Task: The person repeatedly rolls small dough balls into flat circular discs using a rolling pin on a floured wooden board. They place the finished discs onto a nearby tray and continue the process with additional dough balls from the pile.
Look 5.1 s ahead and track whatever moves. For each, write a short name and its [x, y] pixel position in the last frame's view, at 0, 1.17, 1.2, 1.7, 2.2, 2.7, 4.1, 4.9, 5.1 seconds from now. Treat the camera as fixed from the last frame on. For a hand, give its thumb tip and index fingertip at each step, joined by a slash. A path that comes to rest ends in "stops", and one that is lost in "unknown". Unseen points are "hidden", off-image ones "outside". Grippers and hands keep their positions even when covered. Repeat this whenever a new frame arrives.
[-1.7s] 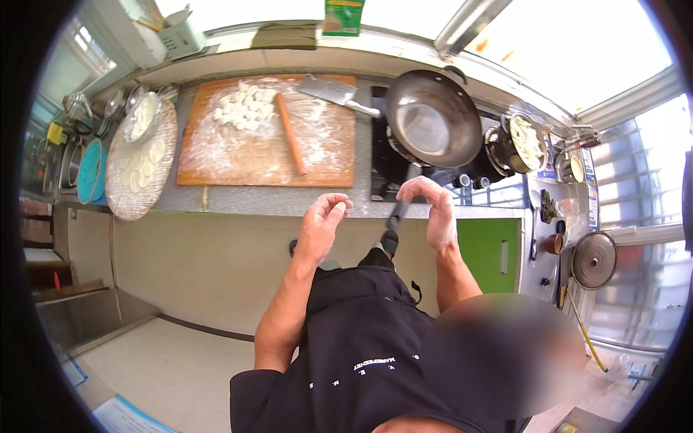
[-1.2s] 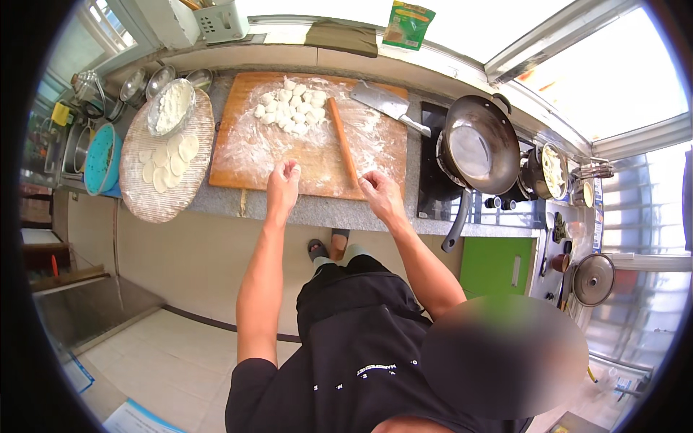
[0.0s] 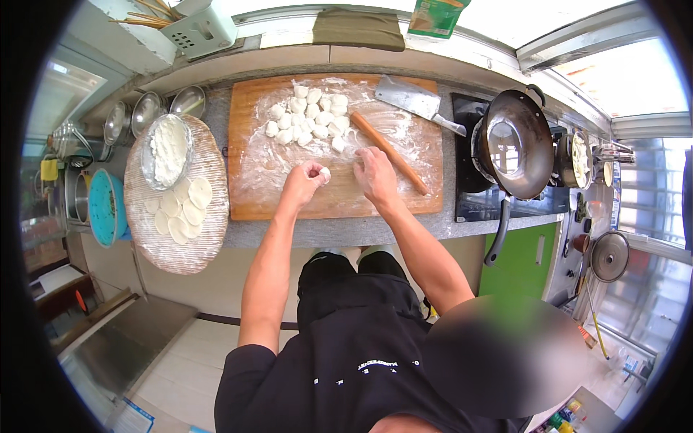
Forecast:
wooden rolling pin: [390, 153] [386, 149] [385, 149] [385, 148] [378, 156] [378, 156] [378, 156] [396, 147] [360, 168]
left hand: [327, 176]/[324, 173] [347, 178]/[346, 144] [347, 179]/[346, 144] [307, 172]/[304, 152] [176, 206]/[172, 198] [159, 208]/[156, 199] [136, 178]/[131, 170] [350, 189]/[344, 160] [351, 203]/[350, 173]
right hand: [357, 166]/[358, 153] [388, 163]/[399, 153] [388, 164]/[398, 153] [385, 153]/[392, 140] [238, 203]/[234, 193] [188, 215]/[188, 211] [304, 185]/[304, 177] [404, 166]/[410, 154] [380, 180]/[382, 167]

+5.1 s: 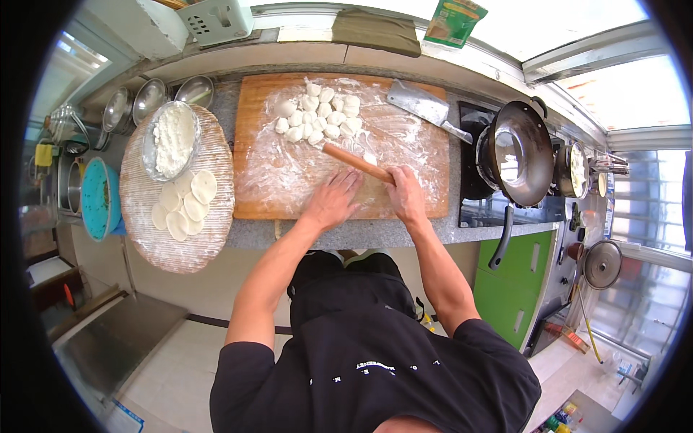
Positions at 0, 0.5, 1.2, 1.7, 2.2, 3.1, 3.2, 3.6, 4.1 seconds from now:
wooden rolling pin: [370, 170] [378, 159] [332, 179] [341, 196] [338, 196] [336, 190] [334, 193] [322, 189] [321, 188]
white dough piece: hidden hidden [334, 184] [337, 184] [327, 186] [331, 187] [323, 184] [315, 187] [316, 186]
left hand: [358, 205]/[358, 176] [348, 193]/[343, 166] [314, 169]/[301, 144] [339, 182]/[339, 168] [306, 186]/[293, 171] [327, 198]/[327, 180] [317, 183]/[315, 178] [289, 178]/[275, 161] [310, 199]/[296, 169]
right hand: [388, 184]/[390, 170] [392, 177]/[395, 164] [340, 178]/[346, 142] [359, 205]/[352, 191] [356, 204]/[348, 187] [345, 194]/[345, 171] [348, 199]/[344, 185] [338, 195]/[332, 177] [323, 207]/[330, 164]

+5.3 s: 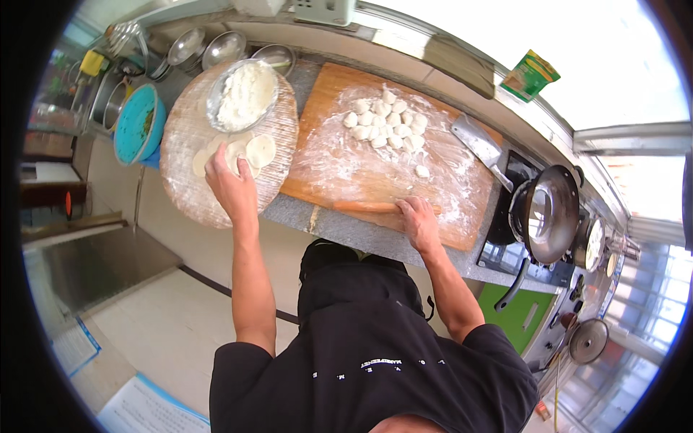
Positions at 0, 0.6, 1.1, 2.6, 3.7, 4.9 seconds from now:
wooden rolling pin: [377, 207] [393, 217] [395, 218] [392, 192] [381, 172] [379, 208]
white dough piece: [421, 171] [399, 174] hidden [389, 193] [375, 184] [356, 170]
left hand: [234, 157]/[224, 148] [394, 186]/[401, 174] [422, 199]/[432, 167] [374, 197]/[368, 165] [355, 136]/[337, 111] [354, 164]/[352, 162]
right hand: [403, 214]/[399, 204] [405, 224]/[402, 212] [405, 226]/[401, 214] [388, 209]/[407, 175] [378, 159]/[396, 128] [397, 215]/[393, 200]

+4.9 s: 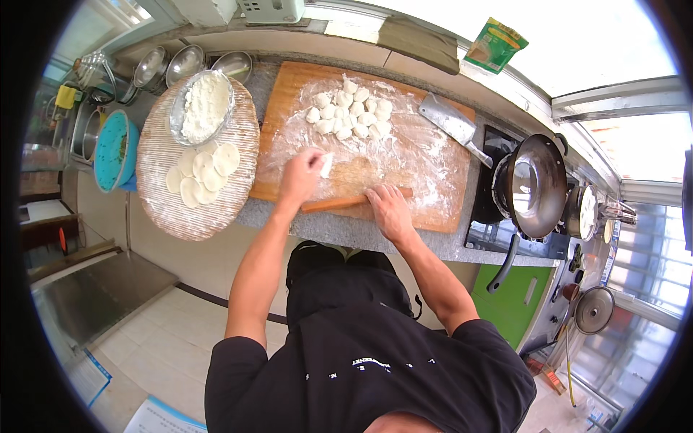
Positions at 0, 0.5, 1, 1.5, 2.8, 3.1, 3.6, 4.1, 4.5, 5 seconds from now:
white dough piece: hidden hidden hidden [346, 184] [339, 180] [338, 180] [337, 185] [344, 178] [320, 165] [216, 157]
left hand: [323, 159]/[322, 157] [321, 142]/[321, 119] [359, 171]/[361, 151] [362, 159]/[354, 128] [329, 174]/[326, 175] [318, 173]/[305, 152] [327, 173]/[311, 146] [336, 180]/[342, 170] [312, 158]/[317, 154] [294, 136]/[295, 121]
right hand: [374, 205]/[368, 191] [375, 204]/[369, 191] [377, 211]/[372, 197] [380, 208]/[375, 196] [373, 205]/[367, 192] [363, 198]/[360, 178] [342, 202]/[358, 163] [345, 205]/[359, 170] [359, 214]/[353, 199] [362, 212]/[356, 198]

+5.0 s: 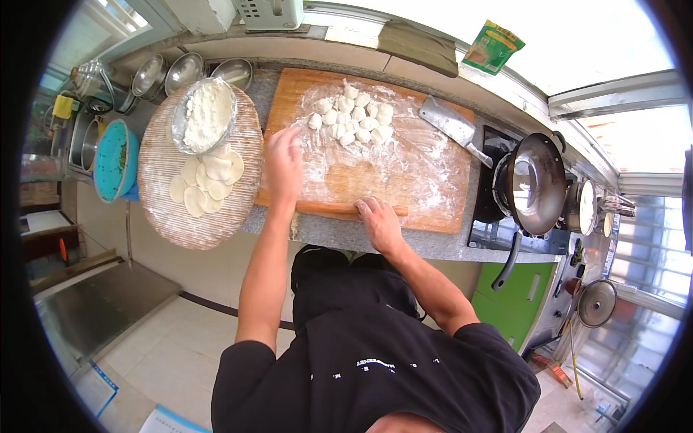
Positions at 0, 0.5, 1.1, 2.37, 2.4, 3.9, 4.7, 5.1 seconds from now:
wooden rolling pin: [349, 209] [357, 214] [374, 224] [397, 196] [396, 196] [390, 192] [386, 188] [386, 188]
white dough piece: [315, 121] [330, 157] hidden [395, 186] [394, 187] [385, 188] [380, 183] [380, 181]
left hand: [295, 143]/[296, 129] [327, 154]/[325, 150] [415, 180]/[417, 157] [381, 200]/[380, 167] [382, 206]/[381, 172] [384, 200]/[386, 177] [360, 164]/[348, 138] [373, 171]/[369, 148]
right hand: [365, 216]/[358, 202] [369, 221]/[363, 207] [390, 234]/[385, 220] [388, 208]/[412, 177] [388, 212]/[410, 181] [382, 204]/[405, 165] [393, 193]/[397, 172] [385, 193]/[404, 163]

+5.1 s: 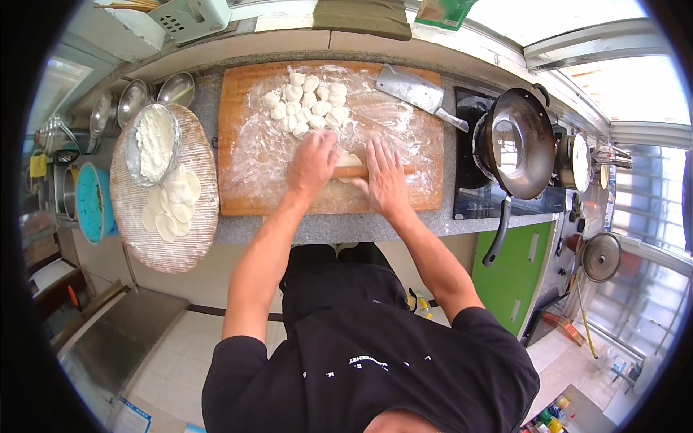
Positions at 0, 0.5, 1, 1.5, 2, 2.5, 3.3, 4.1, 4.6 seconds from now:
wooden rolling pin: [355, 171] [357, 191] [357, 187] [358, 190] [351, 191] [402, 155] [383, 146] [321, 166] [331, 176]
white dough piece: [348, 166] [350, 168] [180, 182] hidden hidden hidden hidden hidden hidden
white dough piece: hidden hidden hidden [324, 144] [306, 170] hidden hidden [314, 167] [321, 164]
white dough piece: hidden hidden hidden [339, 145] [366, 166] [359, 126] hidden [358, 126] [358, 126]
left hand: [339, 155]/[332, 132] [343, 163]/[344, 155] [174, 177]/[159, 173] [328, 145]/[322, 144] [298, 155]/[297, 146] [319, 141]/[316, 129] [344, 139]/[331, 113] [302, 148]/[289, 121] [316, 175]/[318, 164]
right hand: [356, 176]/[371, 142] [371, 198]/[368, 185] [372, 196]/[370, 183] [372, 198]/[370, 185] [367, 196]/[364, 185] [414, 173]/[419, 160] [399, 165]/[403, 153] [322, 161]/[339, 125] [345, 180]/[338, 170]

